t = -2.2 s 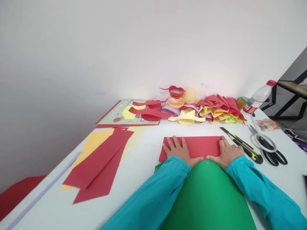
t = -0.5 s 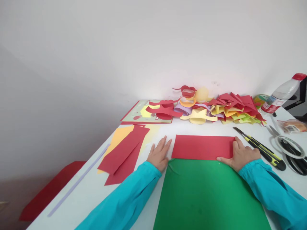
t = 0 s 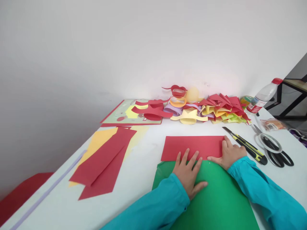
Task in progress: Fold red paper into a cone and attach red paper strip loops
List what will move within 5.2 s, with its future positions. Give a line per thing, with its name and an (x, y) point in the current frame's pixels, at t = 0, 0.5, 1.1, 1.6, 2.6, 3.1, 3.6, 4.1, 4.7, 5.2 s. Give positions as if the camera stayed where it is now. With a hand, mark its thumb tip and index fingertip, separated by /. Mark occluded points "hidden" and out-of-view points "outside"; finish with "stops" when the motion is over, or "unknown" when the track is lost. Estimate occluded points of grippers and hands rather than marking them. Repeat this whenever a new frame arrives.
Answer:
red paper sheet: (193, 148) (193, 148) (196, 148) (196, 148) (194, 139) (195, 140) (195, 140) (195, 139) (195, 139) (193, 136)
left hand: (209, 184)/(203, 159) (205, 185)/(203, 159) (182, 177)/(178, 158) (181, 176)/(176, 158) (196, 165)/(193, 149) (186, 161)/(180, 149) (178, 160)/(172, 152) (178, 160)/(170, 151) (179, 154)/(175, 149) (175, 146)/(180, 142)
right hand: (208, 155)/(223, 143) (212, 154)/(223, 142) (227, 157)/(224, 140) (236, 157)/(226, 147) (195, 159)/(193, 149) (218, 148)/(219, 149) (228, 147)/(229, 150) (233, 143)/(234, 145) (216, 148)/(216, 142) (219, 146)/(223, 133)

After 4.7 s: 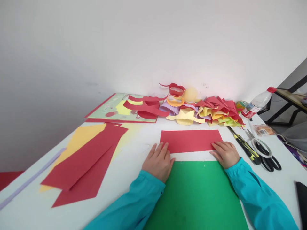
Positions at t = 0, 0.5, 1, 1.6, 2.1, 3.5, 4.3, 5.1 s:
red paper sheet: (191, 141) (190, 138) (196, 161) (193, 181) (194, 176) (193, 177) (193, 176) (188, 142)
left hand: (174, 156)/(170, 150) (171, 147)/(176, 144) (185, 160)/(185, 152) (159, 144)/(159, 140) (158, 144)/(159, 143) (158, 143)/(158, 143) (161, 146)/(160, 144) (160, 139)/(158, 131)
right hand: (211, 151)/(212, 144) (215, 149)/(221, 136) (211, 151)/(203, 150) (205, 173)/(207, 183) (218, 170)/(212, 169) (216, 172)/(213, 171) (215, 171)/(214, 170) (217, 145)/(221, 133)

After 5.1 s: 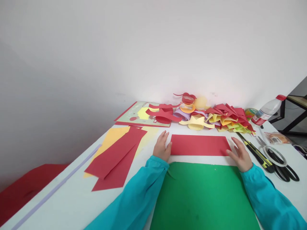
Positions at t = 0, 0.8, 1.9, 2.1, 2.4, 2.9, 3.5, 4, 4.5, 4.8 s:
red paper sheet: (200, 145) (200, 145) (201, 145) (200, 145) (200, 145) (199, 145) (199, 146) (200, 142) (202, 146) (207, 145)
left hand: (175, 141)/(173, 133) (199, 171)/(192, 154) (195, 165)/(189, 152) (203, 173)/(199, 156) (202, 173)/(198, 157) (200, 173)/(197, 157) (194, 159)/(195, 154) (199, 154)/(198, 155) (199, 156)/(200, 154) (195, 152)/(196, 152)
right hand: (227, 149)/(230, 138) (202, 165)/(202, 154) (202, 166)/(202, 154) (202, 166)/(200, 154) (216, 160)/(217, 156) (230, 156)/(230, 161) (221, 153)/(221, 149) (202, 153)/(200, 154) (204, 156)/(201, 155) (209, 154)/(206, 152)

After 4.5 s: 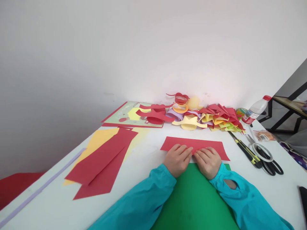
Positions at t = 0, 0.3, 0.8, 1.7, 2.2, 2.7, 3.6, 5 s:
red paper sheet: (195, 146) (200, 144) (203, 143) (190, 147) (181, 140) (175, 140) (189, 148) (192, 147)
left hand: (191, 155)/(192, 154) (187, 152)/(189, 151) (174, 143)/(176, 142) (189, 156)/(193, 154) (176, 148)/(183, 145) (172, 144)/(178, 141) (192, 156)/(194, 154) (189, 155)/(193, 152)
right hand: (197, 156)/(194, 154) (202, 154)/(198, 152) (206, 151)/(203, 149) (198, 157)/(195, 154) (211, 149)/(208, 146) (222, 141)/(219, 139) (201, 156)/(196, 151) (201, 156)/(196, 151)

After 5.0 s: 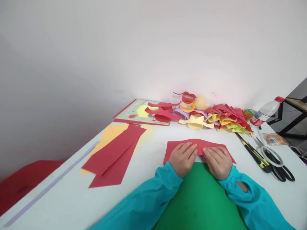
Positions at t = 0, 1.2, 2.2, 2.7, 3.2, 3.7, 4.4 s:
red paper sheet: (199, 146) (191, 141) (198, 140) (199, 136) (204, 136) (200, 145) (185, 136)
left hand: (196, 154)/(199, 151) (187, 146)/(191, 144) (190, 148)/(193, 145) (181, 141)/(183, 137) (172, 135)/(173, 137) (196, 153)/(200, 150) (180, 144)/(187, 138)
right hand: (208, 156)/(203, 151) (207, 153)/(205, 145) (214, 152)/(208, 145) (221, 147)/(216, 141) (225, 144)/(221, 139) (207, 154)/(204, 148) (220, 146)/(217, 142)

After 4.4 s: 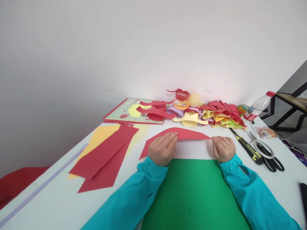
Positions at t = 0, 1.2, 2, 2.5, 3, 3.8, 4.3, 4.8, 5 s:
red paper sheet: (178, 134) (185, 161) (199, 187) (190, 179) (194, 176) (197, 179) (194, 172) (196, 167) (196, 168)
left hand: (174, 142)/(181, 136) (170, 136)/(174, 135) (197, 156)/(194, 143) (175, 148)/(176, 132) (171, 154)/(181, 137) (193, 171)/(198, 157) (174, 145)/(170, 136) (176, 146)/(169, 133) (179, 146)/(170, 131)
right hand: (214, 142)/(211, 138) (208, 146)/(201, 145) (194, 166)/(202, 168) (205, 151)/(212, 158) (209, 149)/(212, 148) (207, 149)/(202, 142) (202, 151)/(194, 145) (210, 140)/(206, 133) (212, 139)/(209, 132)

